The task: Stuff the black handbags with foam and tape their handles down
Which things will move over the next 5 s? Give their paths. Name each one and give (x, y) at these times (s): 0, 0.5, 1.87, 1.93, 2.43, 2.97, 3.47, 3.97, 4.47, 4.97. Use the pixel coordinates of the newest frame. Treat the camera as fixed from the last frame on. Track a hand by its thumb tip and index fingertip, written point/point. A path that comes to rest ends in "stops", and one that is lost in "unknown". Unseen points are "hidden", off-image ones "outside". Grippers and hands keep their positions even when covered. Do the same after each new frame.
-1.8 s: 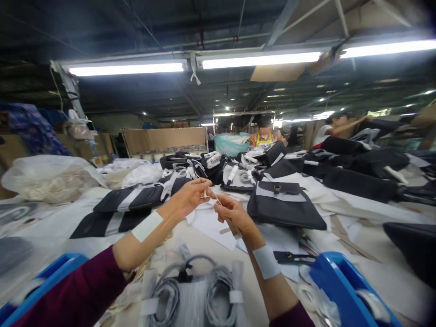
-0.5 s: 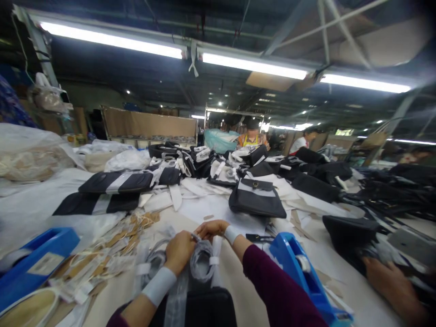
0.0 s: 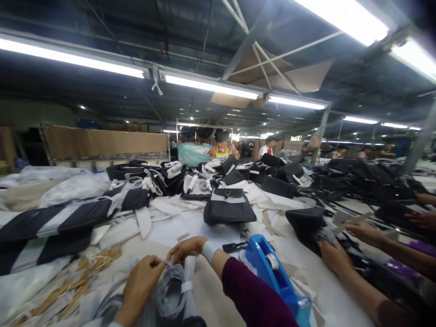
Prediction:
black handbag with wrapped straps: (163, 318) (163, 318) (163, 318) (163, 318) (163, 318) (163, 318) (163, 318) outside outside outside
brown hang tag with string: hidden (166, 265) (158, 254) (158, 254) (175, 252) (178, 247) hidden hidden hidden hidden
left hand: (162, 265)/(161, 273) (161, 258)/(158, 265) (163, 238)/(162, 239) (165, 239)/(163, 240) (169, 257)/(166, 260) (173, 258)/(176, 261) (133, 263)/(134, 250) outside outside outside
right hand: (166, 269)/(169, 265) (177, 243)/(175, 245) (165, 259)/(163, 256) (165, 259)/(163, 256) (175, 266)/(172, 256) (182, 245)/(178, 246) (199, 252)/(200, 256) outside outside outside

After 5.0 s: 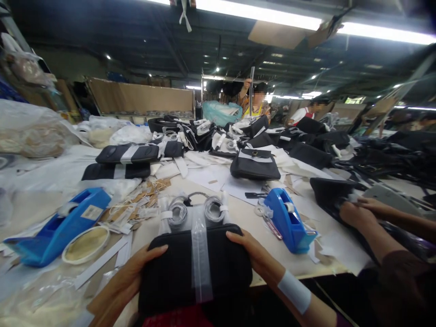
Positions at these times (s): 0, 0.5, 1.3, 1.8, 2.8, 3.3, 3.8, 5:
black handbag with wrapped straps: (198, 263) (199, 267) (219, 246) (183, 263) (192, 243) (180, 233) (185, 241) (198, 262)
white foam strip: hidden hidden hidden hidden (183, 162) (183, 162) hidden (252, 216)
left hand: (171, 248)/(173, 239) (166, 262)/(154, 238) (170, 276)/(152, 212) (149, 248)/(138, 237) (224, 226)/(222, 229) (225, 235)/(220, 234) (227, 237)/(220, 232) (230, 233)/(233, 237)
right hand: (229, 236)/(223, 231) (239, 253)/(232, 229) (241, 228)/(234, 234) (211, 231)/(210, 224) (214, 241)/(217, 231) (189, 168)/(190, 165) unknown

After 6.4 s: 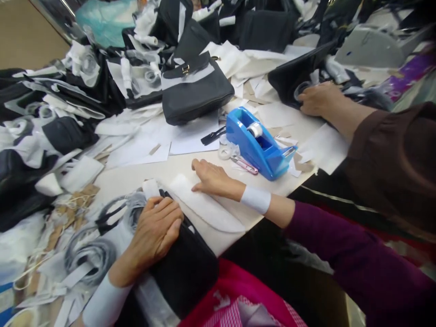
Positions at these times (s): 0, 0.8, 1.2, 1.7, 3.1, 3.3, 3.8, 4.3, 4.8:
black handbag with wrapped straps: (170, 268) (177, 266) (174, 261) (177, 267) (176, 268) (176, 268) (175, 271) (175, 268) (167, 277)
white foam strip: (203, 205) (223, 239) (209, 242) (206, 234) (191, 216) (196, 227) (199, 228) (198, 229) (197, 232)
left hand: (181, 220)/(182, 226) (176, 220)/(181, 227) (175, 221)/(179, 228) (180, 218)/(183, 223) (183, 219)/(183, 224) (183, 218)/(183, 224) (188, 216)/(192, 221) (189, 216)/(192, 222) (188, 216)/(189, 223)
right hand: (194, 186)/(193, 168) (191, 215)/(173, 203) (174, 211)/(161, 201) (180, 210)/(167, 197) (198, 236)/(195, 235) (209, 235)/(207, 239) (208, 241)/(204, 250) (205, 288)/(200, 266) (189, 250)/(191, 239)

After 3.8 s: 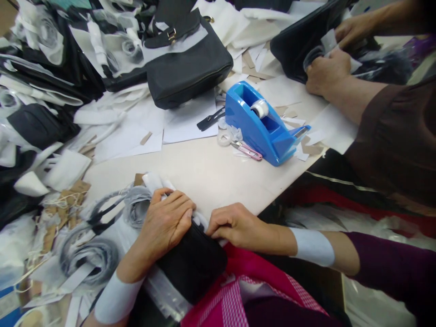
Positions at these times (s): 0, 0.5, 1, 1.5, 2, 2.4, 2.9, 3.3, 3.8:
black handbag with wrapped straps: (181, 268) (180, 264) (172, 275) (152, 302) (155, 297) (172, 281) (159, 290) (159, 284) (141, 280)
brown hang tag with string: (139, 179) (138, 179) (132, 183) (115, 194) (111, 202) (130, 193) hidden hidden hidden
left hand: (189, 210)/(194, 214) (190, 210)/(194, 215) (189, 210)/(190, 216) (180, 211)/(186, 199) outside (95, 310)/(100, 282) (137, 265)/(125, 250) (143, 300)/(138, 271) (130, 291)/(122, 260)
right hand: (213, 234)/(209, 244) (213, 280)/(206, 259) (194, 244)/(194, 232) (153, 214)/(162, 179) (157, 218)/(163, 198) (176, 209)/(177, 192) (122, 241)/(83, 236) (101, 292)/(129, 269) (107, 276)/(126, 267)

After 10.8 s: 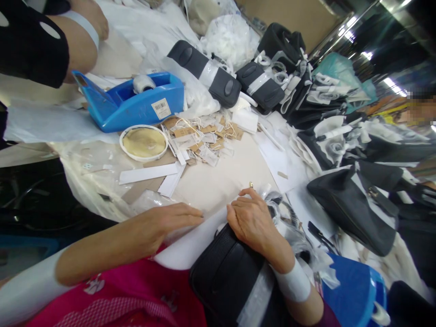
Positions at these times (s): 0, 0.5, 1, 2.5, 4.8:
black handbag with wrapped straps: (242, 282) (240, 274) (246, 279) (255, 283) (235, 60)
white foam strip: (198, 239) (209, 230) (222, 225) hidden hidden
left hand: (184, 231)/(212, 228) (198, 237)/(208, 240) (227, 226)/(227, 228) (248, 231)/(234, 202) unknown
right hand: (227, 205)/(232, 221) (227, 204)/(232, 222) (224, 214)/(227, 216) outside/(320, 297) (239, 77)/(245, 77)

